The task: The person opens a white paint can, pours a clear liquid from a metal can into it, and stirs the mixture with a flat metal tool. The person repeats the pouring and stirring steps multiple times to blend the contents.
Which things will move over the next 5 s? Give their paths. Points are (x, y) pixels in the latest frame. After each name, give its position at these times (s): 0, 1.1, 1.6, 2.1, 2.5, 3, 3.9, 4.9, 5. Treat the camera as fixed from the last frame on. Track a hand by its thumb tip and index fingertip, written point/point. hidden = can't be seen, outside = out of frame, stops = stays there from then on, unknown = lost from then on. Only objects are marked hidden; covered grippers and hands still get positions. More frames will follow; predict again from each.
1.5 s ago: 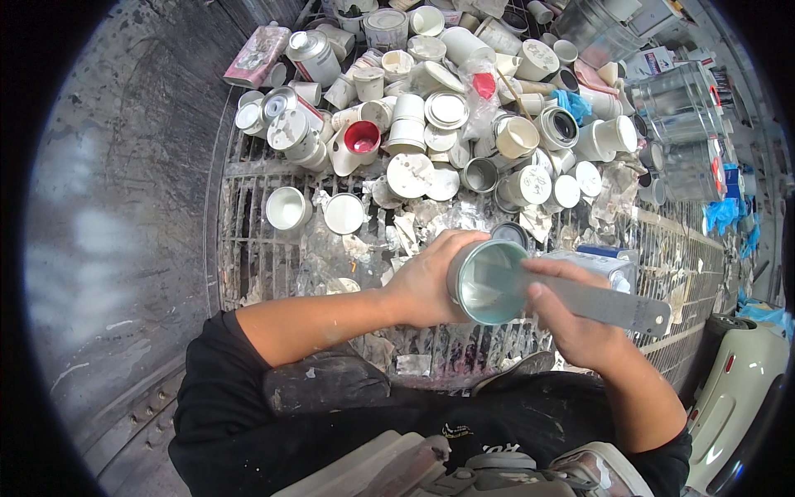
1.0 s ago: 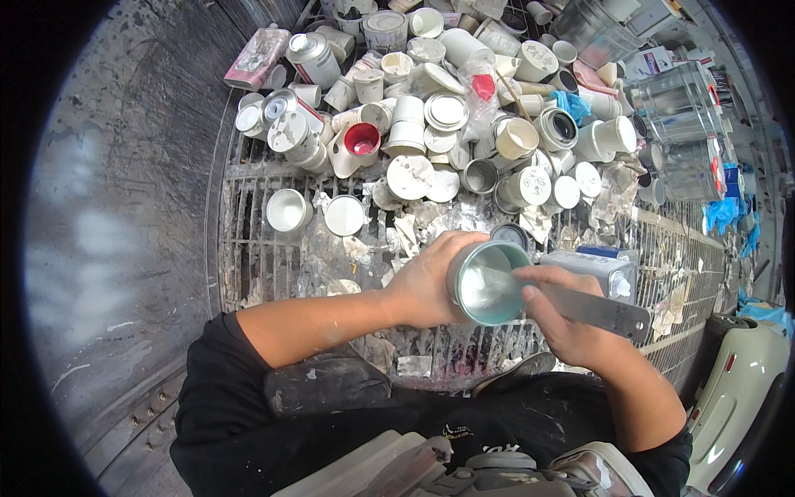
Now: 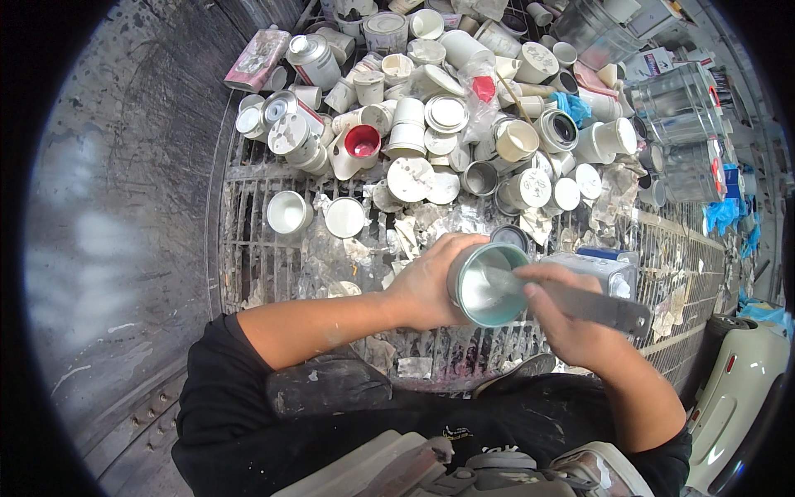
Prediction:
flat metal stirring stick: (566, 299) (569, 317) (571, 307) (574, 317) (576, 305) (569, 320) (568, 318) (571, 322) (576, 302)
right hand: (526, 290)/(519, 275) (527, 304)/(516, 289) (536, 289)/(527, 279) (526, 309)/(519, 298) (536, 295)/(530, 286) (527, 307)/(520, 296) (529, 303)/(522, 292) (525, 309)/(512, 297) (533, 295)/(522, 282)

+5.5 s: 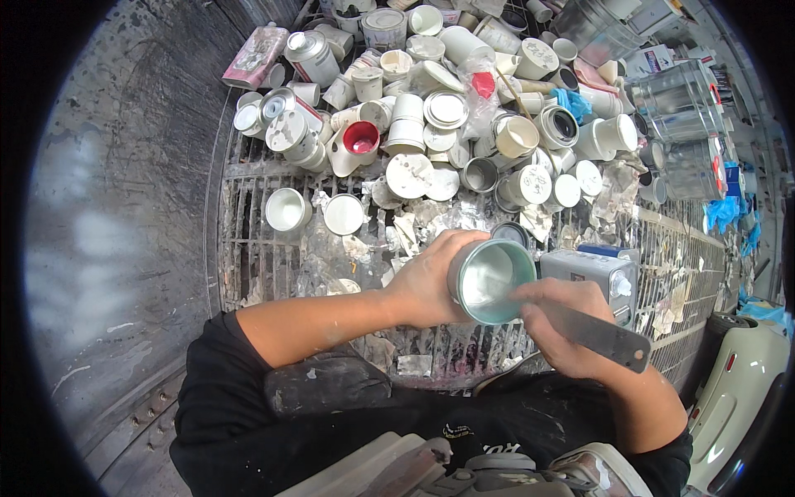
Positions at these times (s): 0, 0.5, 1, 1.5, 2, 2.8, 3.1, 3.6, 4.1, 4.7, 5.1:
flat metal stirring stick: (568, 322) (576, 301) (569, 323) (573, 306) (575, 318) (578, 296) (576, 302) (573, 317) (572, 313) (568, 305) (565, 296)
right hand: (529, 303)/(518, 290) (537, 294)/(526, 280) (525, 310)/(515, 296) (533, 298)/(524, 287) (528, 304)/(521, 293) (538, 293)/(530, 278) (534, 294)/(526, 279) (529, 306)/(521, 291) (530, 297)/(524, 282) (530, 294)/(524, 276) (531, 284)/(526, 268)

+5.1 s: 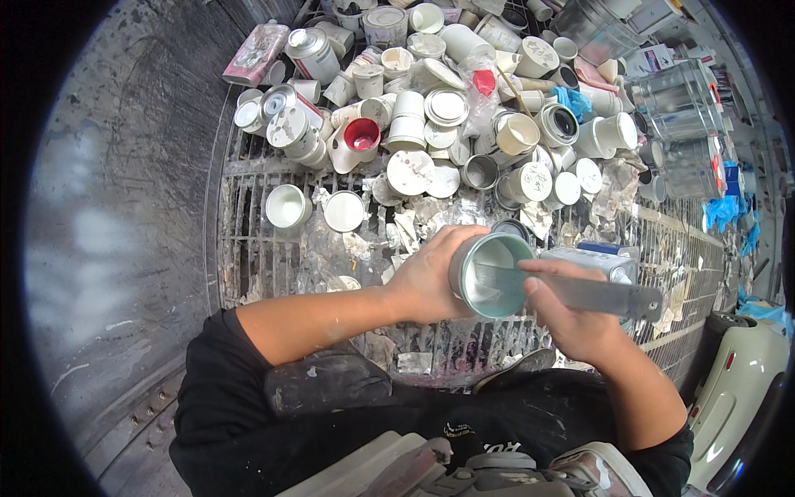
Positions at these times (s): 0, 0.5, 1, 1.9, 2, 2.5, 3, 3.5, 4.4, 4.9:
open paint can with green interior: (493, 276) (482, 251) (474, 232) (481, 233) (481, 233) (480, 232) (482, 232) (481, 232) (495, 274) (496, 278)
flat metal stirring stick: (566, 292) (577, 264) (659, 275) (707, 291) (708, 290) (713, 283) (712, 277) (708, 276) (564, 310) (573, 291)
left hand: (479, 312)/(484, 229) (472, 293)/(469, 208) (469, 280)/(460, 198) (471, 278)/(459, 199) (472, 279)/(460, 198) (474, 279)/(460, 196) (475, 278)/(462, 195) (475, 277)/(461, 195) (478, 312)/(487, 227) (480, 317)/(492, 232)
right hand: (532, 280)/(527, 265) (585, 258)/(569, 246) (718, 330)/(709, 283) (758, 373)/(762, 321) (758, 373)/(765, 321) (763, 365)/(769, 311) (764, 353)/(765, 311) (763, 354)/(767, 297) (528, 299)/(521, 278) (536, 285)/(527, 264)

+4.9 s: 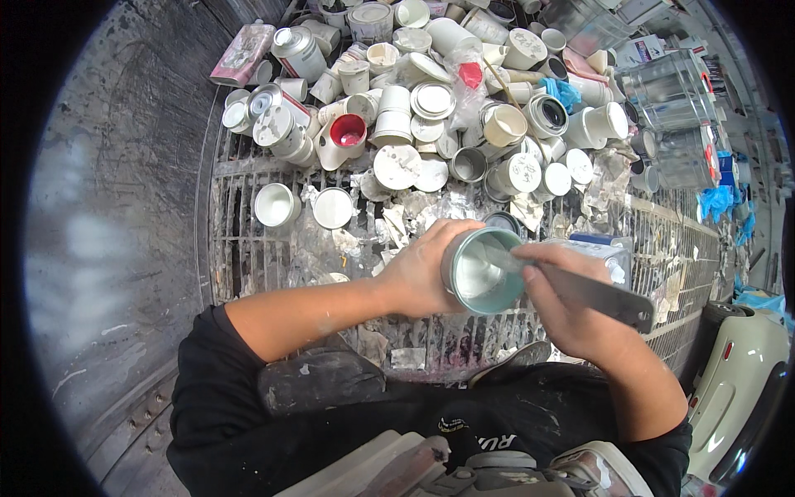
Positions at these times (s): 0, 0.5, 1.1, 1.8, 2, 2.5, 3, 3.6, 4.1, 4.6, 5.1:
flat metal stirring stick: (563, 282) (566, 286) (562, 290) (572, 281) (562, 295) (566, 276) (563, 293) (563, 297) (566, 284) (570, 291) (562, 304)
right hand: (525, 277)/(515, 256) (523, 282)/(513, 265) (525, 278)/(517, 260) (529, 279)/(518, 262) (527, 281)/(515, 259) (532, 273)/(524, 256) (523, 286)/(513, 268) (524, 285)/(514, 269) (529, 281)/(522, 269) (525, 288)/(515, 269) (522, 289)/(512, 273)

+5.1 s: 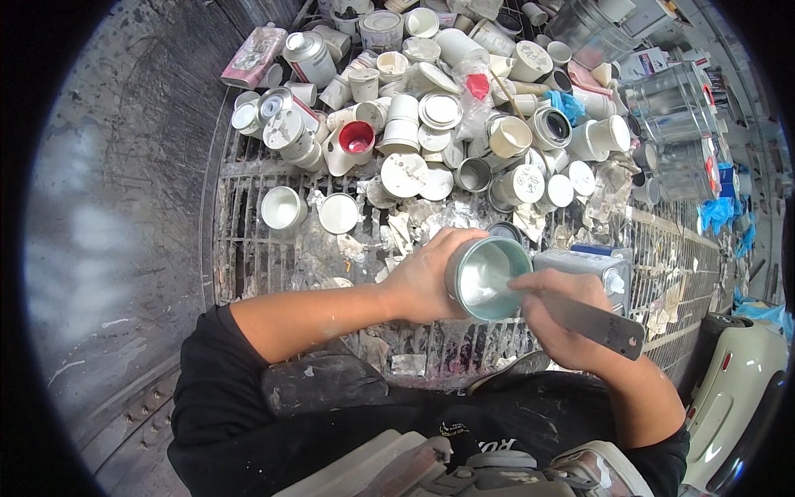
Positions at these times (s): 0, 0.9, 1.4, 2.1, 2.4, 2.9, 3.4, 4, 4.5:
flat metal stirring stick: (563, 312) (564, 300) (574, 292) (567, 288) (566, 290) (571, 296) (558, 302) (558, 291) (568, 276)
right hand: (525, 296)/(515, 281) (528, 292)/(520, 277) (531, 285)/(522, 270) (533, 285)/(523, 267) (532, 286)/(523, 271) (531, 289)/(519, 275) (521, 289)/(515, 268) (525, 280)/(519, 260) (535, 271)/(526, 254)

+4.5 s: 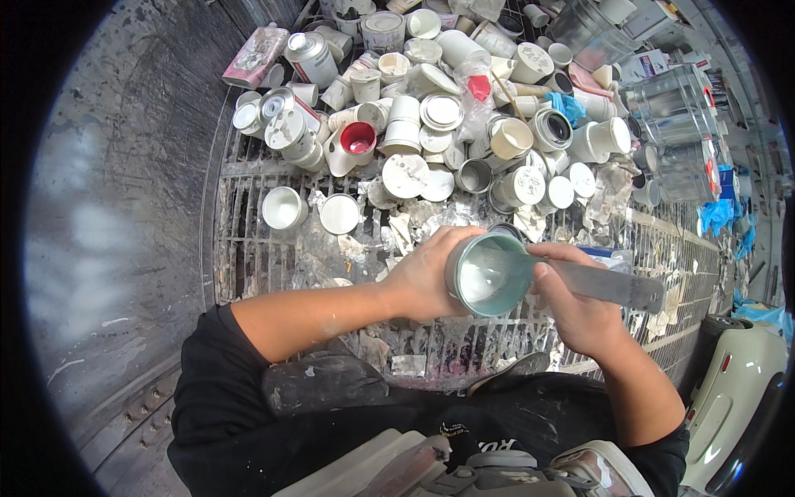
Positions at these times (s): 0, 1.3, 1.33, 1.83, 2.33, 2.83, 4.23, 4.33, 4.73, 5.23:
open paint can with green interior: (489, 275) (488, 273) (488, 275) (489, 276) (488, 275) (488, 269) (465, 226) stops
flat metal stirring stick: (569, 277) (565, 292) (566, 299) (571, 293) (563, 298) (560, 294) (688, 275) (693, 272) (702, 269) (702, 270)
left hand: (472, 314)/(482, 229) (473, 315)/(482, 229) (473, 314)/(481, 229) (474, 315)/(482, 231) (475, 311)/(480, 229) (473, 309)/(477, 225) (461, 273)/(448, 196) stops
right hand: (536, 272)/(527, 256) (532, 285)/(523, 273) (531, 285)/(522, 273) (535, 281)/(529, 266) (526, 294)/(517, 278) (527, 284)/(519, 267) (752, 361)/(751, 314) (757, 361)/(740, 329) (760, 363)/(759, 314) (763, 356)/(750, 324)

